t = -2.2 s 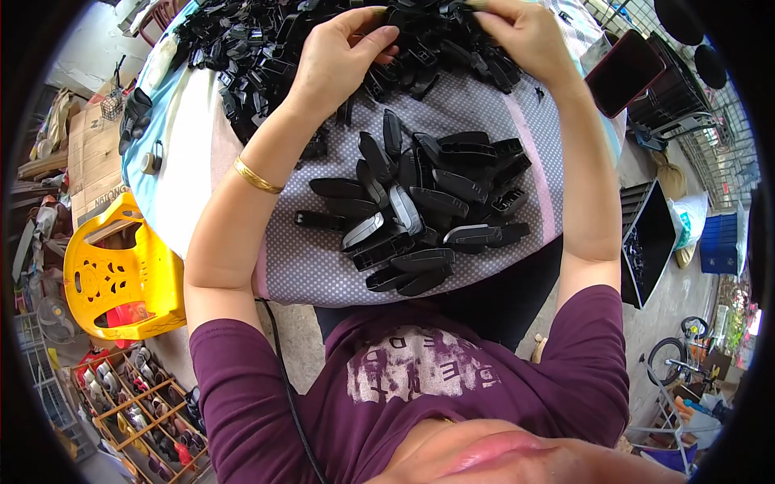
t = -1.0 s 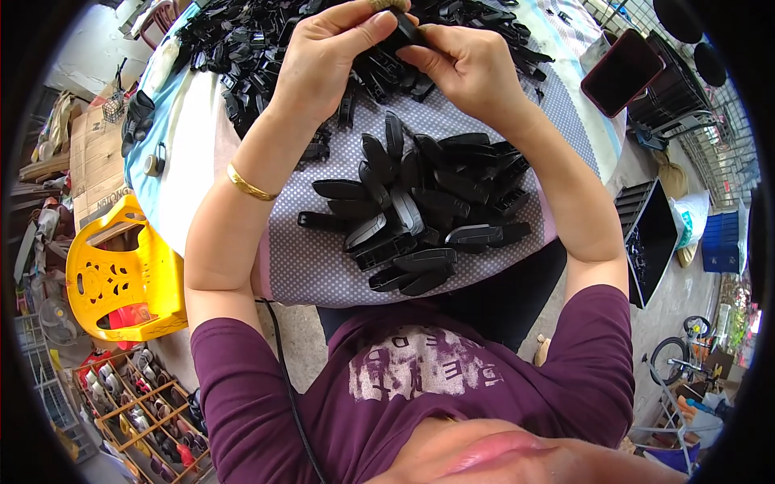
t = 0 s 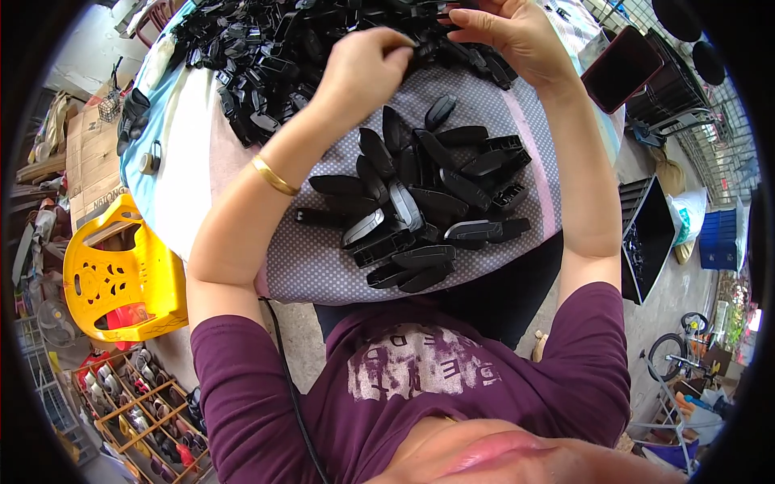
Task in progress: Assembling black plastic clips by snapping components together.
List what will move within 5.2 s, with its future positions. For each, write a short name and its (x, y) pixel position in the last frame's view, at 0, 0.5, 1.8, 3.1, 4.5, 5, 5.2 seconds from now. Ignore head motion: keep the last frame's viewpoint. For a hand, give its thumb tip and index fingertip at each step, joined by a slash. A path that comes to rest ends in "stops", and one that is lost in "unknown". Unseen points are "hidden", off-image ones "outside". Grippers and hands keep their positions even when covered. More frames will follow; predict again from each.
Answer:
black plastic clip: (421, 46) (403, 16) (417, 49) (450, 161) stops
black plastic clip: hidden hidden hidden hidden (413, 30) (503, 171) (503, 171)
left hand: (405, 53)/(408, 49) (381, 20)/(401, 3) (436, 66)/(447, 19) (468, 24)/(463, 20) (377, 29)/(387, 7) (477, 125)/(505, 107) (456, 71)/(482, 71)
right hand: (455, 16)/outside (420, 35)/(407, 13) (469, 34)/(463, 30) (517, 38)/(507, 24) (402, 53)/(404, 39) (499, 57)/(505, 46) (499, 60)/(504, 50)

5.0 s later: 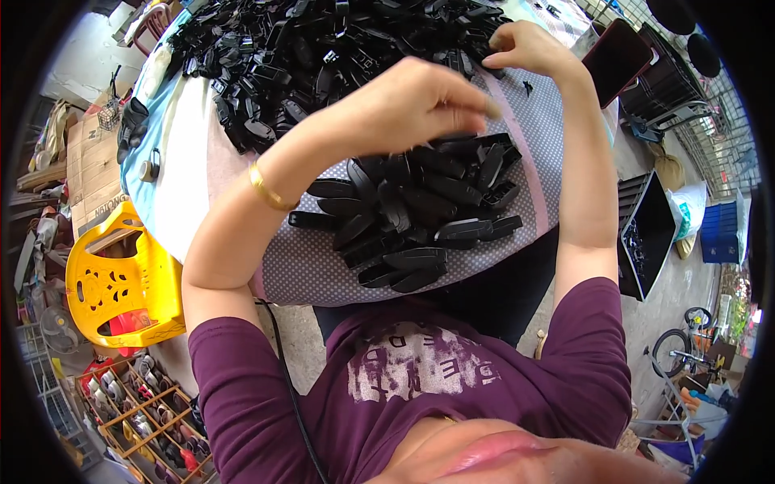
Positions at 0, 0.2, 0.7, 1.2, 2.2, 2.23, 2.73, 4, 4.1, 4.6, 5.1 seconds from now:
black plastic clip: hidden hidden (400, 18) (394, 18) (396, 22) (396, 22) hidden (462, 143) stops
left hand: (464, 124)/(492, 106) (445, 72)/(470, 71) (393, 39)/(389, 19) (381, 29)/(379, 7) (372, 28)/(386, 5) (373, 28)/(386, 6) (462, 152)/(493, 109) (391, 49)/(377, 25) (386, 52)/(369, 25) (361, 38)/(365, 13) (360, 34)/(357, 7)
right hand: (489, 56)/(495, 45) (489, 59)/(494, 49) (429, 38)/(423, 26) (408, 35)/(407, 15) (392, 50)/(394, 40) (391, 50)/(394, 42) (519, 24)/(516, 14) (428, 26)/(417, 17) (407, 47)/(398, 37) (404, 30)/(391, 30) (396, 37)/(392, 36)

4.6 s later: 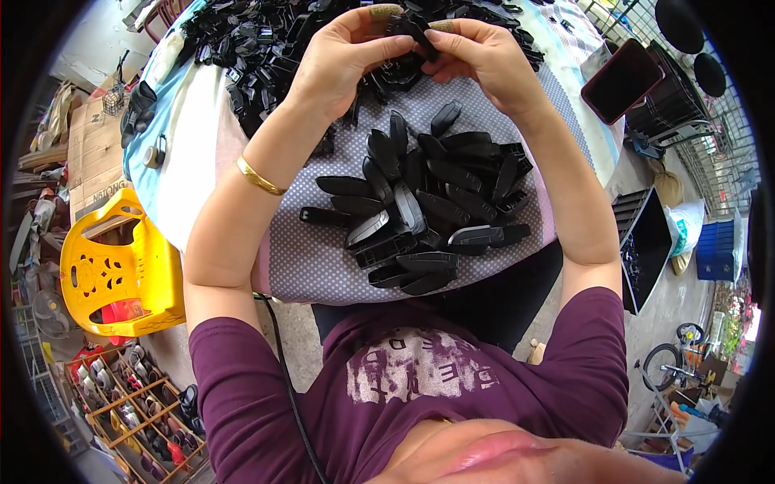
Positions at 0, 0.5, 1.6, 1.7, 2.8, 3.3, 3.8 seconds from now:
black plastic clip: (414, 33) (413, 31) (423, 34) (425, 35) (458, 123) stops
left hand: (387, 39)/(392, 15) (387, 35)/(385, 8) (410, 34)/(425, 11) (411, 34)/(428, 14) (436, 91)/(445, 76) (465, 87)/(486, 81) (412, 55)/(413, 12)
right hand: (431, 35)/(417, 35) (422, 41)/(418, 40) (412, 60)/(415, 46) (413, 62)/(418, 48) (479, 69)/(489, 68) (498, 80)/(494, 68) (455, 19)/(450, 13)

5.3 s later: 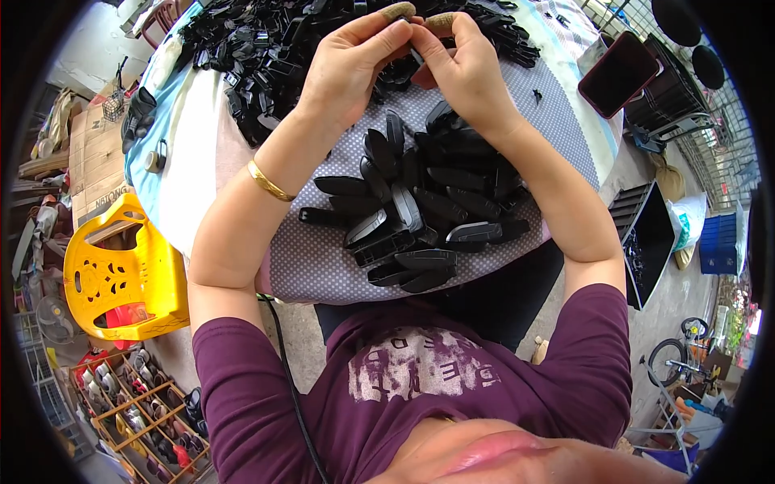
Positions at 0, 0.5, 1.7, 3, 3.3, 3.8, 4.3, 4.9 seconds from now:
black plastic clip: (413, 39) (417, 37) (475, 161) (475, 161) (475, 161) hidden hidden hidden
black plastic clip: hidden hidden (426, 33) (417, 47) (429, 75) (475, 170) stops
black plastic clip: hidden hidden hidden hidden hidden hidden (440, 44) (419, 34)
left hand: (394, 28)/(407, 11) (388, 29)/(411, 13) (409, 41)/(409, 16) (439, 49)/(448, 20) (452, 96)/(468, 56) (451, 81)/(445, 67) (428, 77)/(425, 62) (401, 25)/(404, 10)
right hand: (413, 33)/(423, 27) (404, 58)/(413, 45) (446, 38)/(433, 40) (492, 34)/(491, 35) (480, 67)/(492, 57) (501, 48)/(496, 42) (463, 48)/(451, 41) (436, 35)/(420, 30)

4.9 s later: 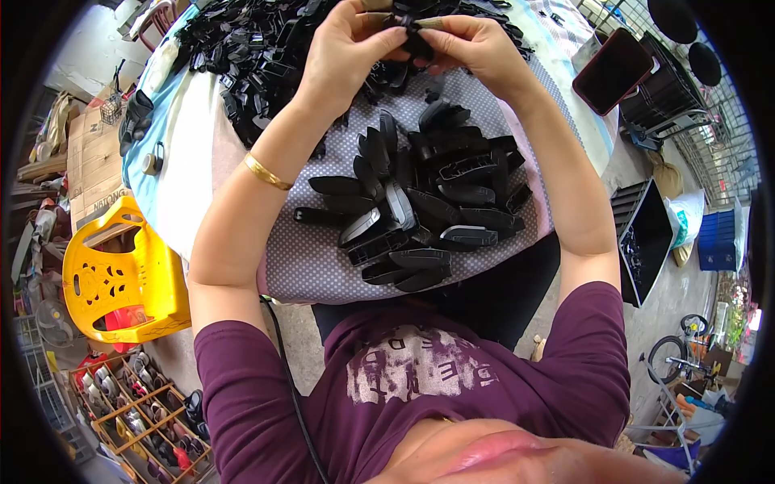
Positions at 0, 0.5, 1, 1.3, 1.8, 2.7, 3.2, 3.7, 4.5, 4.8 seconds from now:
black plastic clip: (412, 34) (411, 27) (409, 29) (432, 53) (424, 169) stops
black plastic clip: hidden hidden hidden hidden hidden (422, 16) (417, 32) (408, 25) (458, 138) (472, 172)
left hand: (393, 25)/(397, 11) (397, 27)/(399, 5) (387, 27)/(411, 10) (429, 55)/(443, 35) (435, 100)/(448, 82) (411, 41)/(410, 14) (394, 34)/(395, 5) (390, 18)/outside (458, 116)/(457, 98) (424, 70)/(413, 54)
right hand: (429, 35)/(413, 30) (416, 33)/(416, 23) (399, 51)/(403, 42) (446, 65)/(440, 50) (468, 61)/(473, 39) (451, 10)/(442, 6) (429, 22)/(421, 31) (408, 46)/(407, 38) (500, 44)/(503, 36) (491, 30)/(491, 17)

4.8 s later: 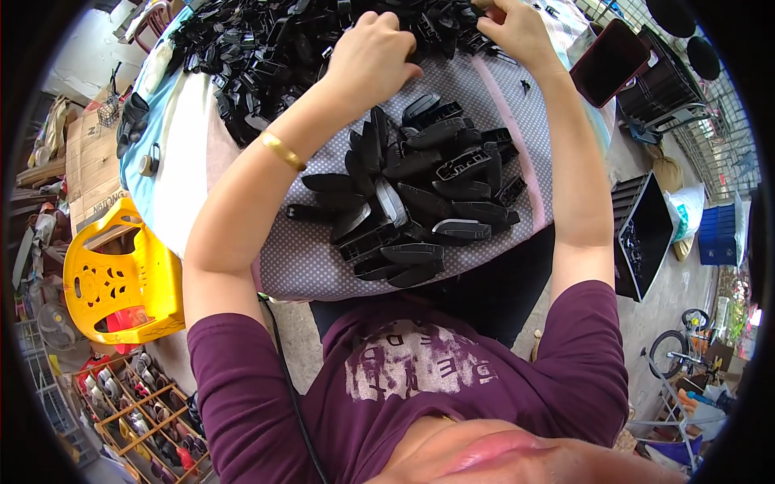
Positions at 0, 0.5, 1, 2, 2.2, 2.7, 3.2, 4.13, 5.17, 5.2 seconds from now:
black plastic clip: hidden (412, 22) (399, 24) (422, 58) (453, 145) (453, 145) (453, 145) (453, 145) hidden hidden
black plastic clip: hidden hidden hidden hidden hidden (377, 32) (385, 35) (396, 14) hidden hidden
left hand: (417, 64)/(406, 48) (409, 38)/(402, 18) (373, 34)/(374, 15) (429, 76)/(439, 53) (426, 96)/(425, 75) (393, 71)/(384, 58) (354, 24)/(369, 24) (406, 28)/(391, 5) (447, 127)/(461, 92) (452, 146)/(471, 112)
right hand: (485, 23)/(485, 10) (432, 24)/(414, 12) (413, 26)/(400, 20) (449, 46)/(435, 25) (453, 36)/(446, 27) (440, 40)/(449, 32) (419, 34)/outside (402, 42)/(408, 20) (489, 25)/(484, 13) (496, 27)/(495, 17)

